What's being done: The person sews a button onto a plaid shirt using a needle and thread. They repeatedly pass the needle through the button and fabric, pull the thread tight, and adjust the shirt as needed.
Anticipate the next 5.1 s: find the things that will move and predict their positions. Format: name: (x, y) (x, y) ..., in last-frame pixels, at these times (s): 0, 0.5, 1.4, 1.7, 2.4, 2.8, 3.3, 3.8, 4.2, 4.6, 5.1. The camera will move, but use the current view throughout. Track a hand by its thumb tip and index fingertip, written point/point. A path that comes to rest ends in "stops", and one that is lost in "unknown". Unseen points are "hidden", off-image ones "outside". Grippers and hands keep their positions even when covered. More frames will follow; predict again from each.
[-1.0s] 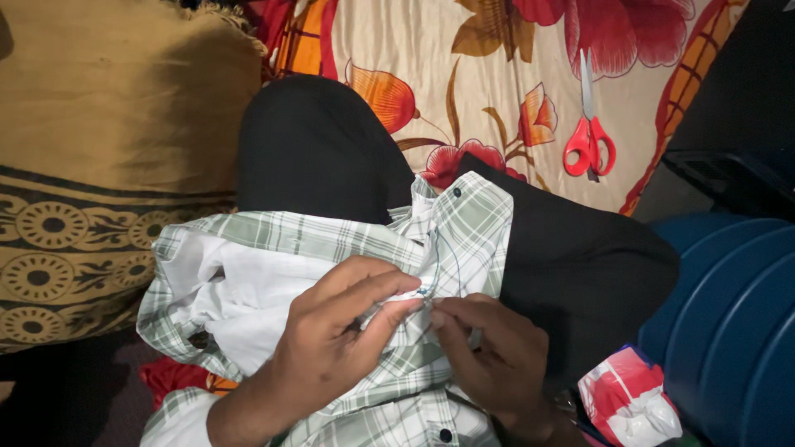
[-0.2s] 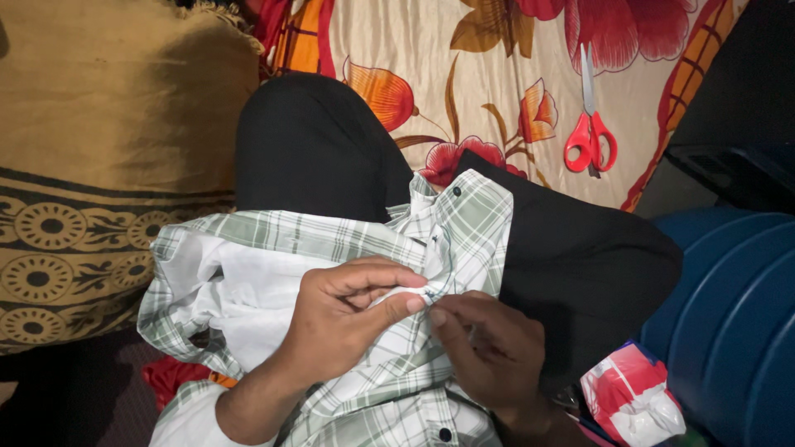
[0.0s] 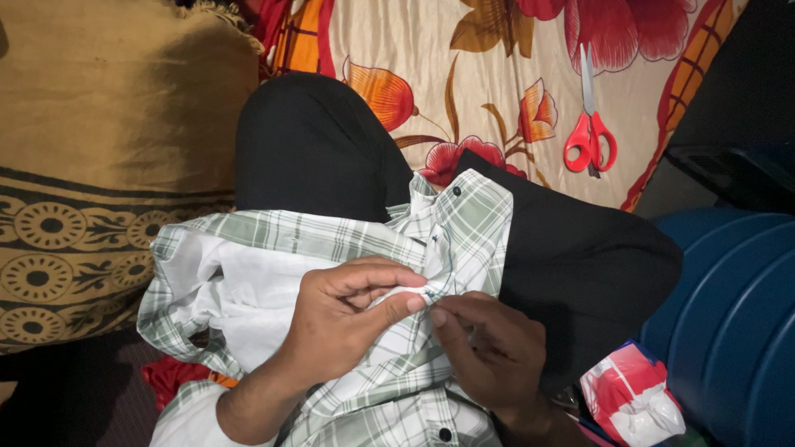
needle with teal thread: (432, 303) (433, 300) (432, 299) (431, 296) (422, 291) (432, 301) (425, 291) (424, 292) (424, 294) (423, 288) (424, 286)
left hand: (414, 303)/(420, 283) (409, 298)/(415, 278) (412, 300)/(417, 279) (411, 303)/(416, 281) (404, 290)/(409, 272) (404, 293)/(408, 270) (405, 295)/(408, 273) (408, 296)/(411, 275) (410, 299)/(412, 281) (410, 295)/(414, 278) (408, 289)/(412, 271)
right hand: (436, 315)/(441, 306) (437, 315)/(442, 306) (438, 312)/(439, 303) (436, 309)/(436, 300) (430, 304)/(430, 294) (452, 305)/(450, 292) (431, 308)/(435, 294) (430, 307)/(432, 294) (432, 306)/(433, 295) (429, 304)/(431, 288) (432, 303)/(437, 291)

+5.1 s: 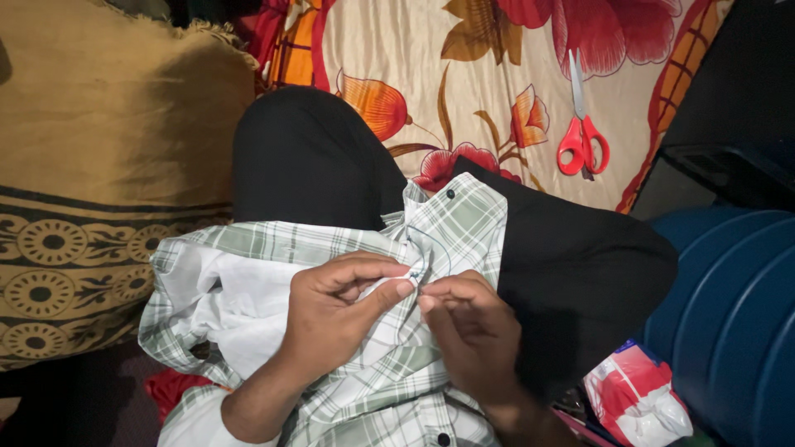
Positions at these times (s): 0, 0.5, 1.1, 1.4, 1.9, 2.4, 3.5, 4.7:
green and white plaid shirt: (350, 309) (353, 308) (351, 311) (359, 311) (353, 313) (351, 311) (355, 308) (361, 297)
needle with teal thread: (417, 288) (414, 280) (424, 320) (467, 237) (424, 287) (494, 229) (683, 181) hidden
left hand: (401, 290)/(405, 272) (400, 285)/(402, 265) (403, 288)/(411, 273) (416, 309)/(424, 296) (413, 300)/(418, 286) (409, 311)/(414, 301) (418, 317)/(432, 292) (454, 271)/(459, 259)
right hand: (426, 304)/(431, 293) (421, 297)/(424, 283) (435, 331)/(435, 324) (458, 242)/(459, 236) (432, 290)/(437, 278) (502, 238)/(498, 246) (722, 174)/(734, 161) (594, 70)/(598, 52)

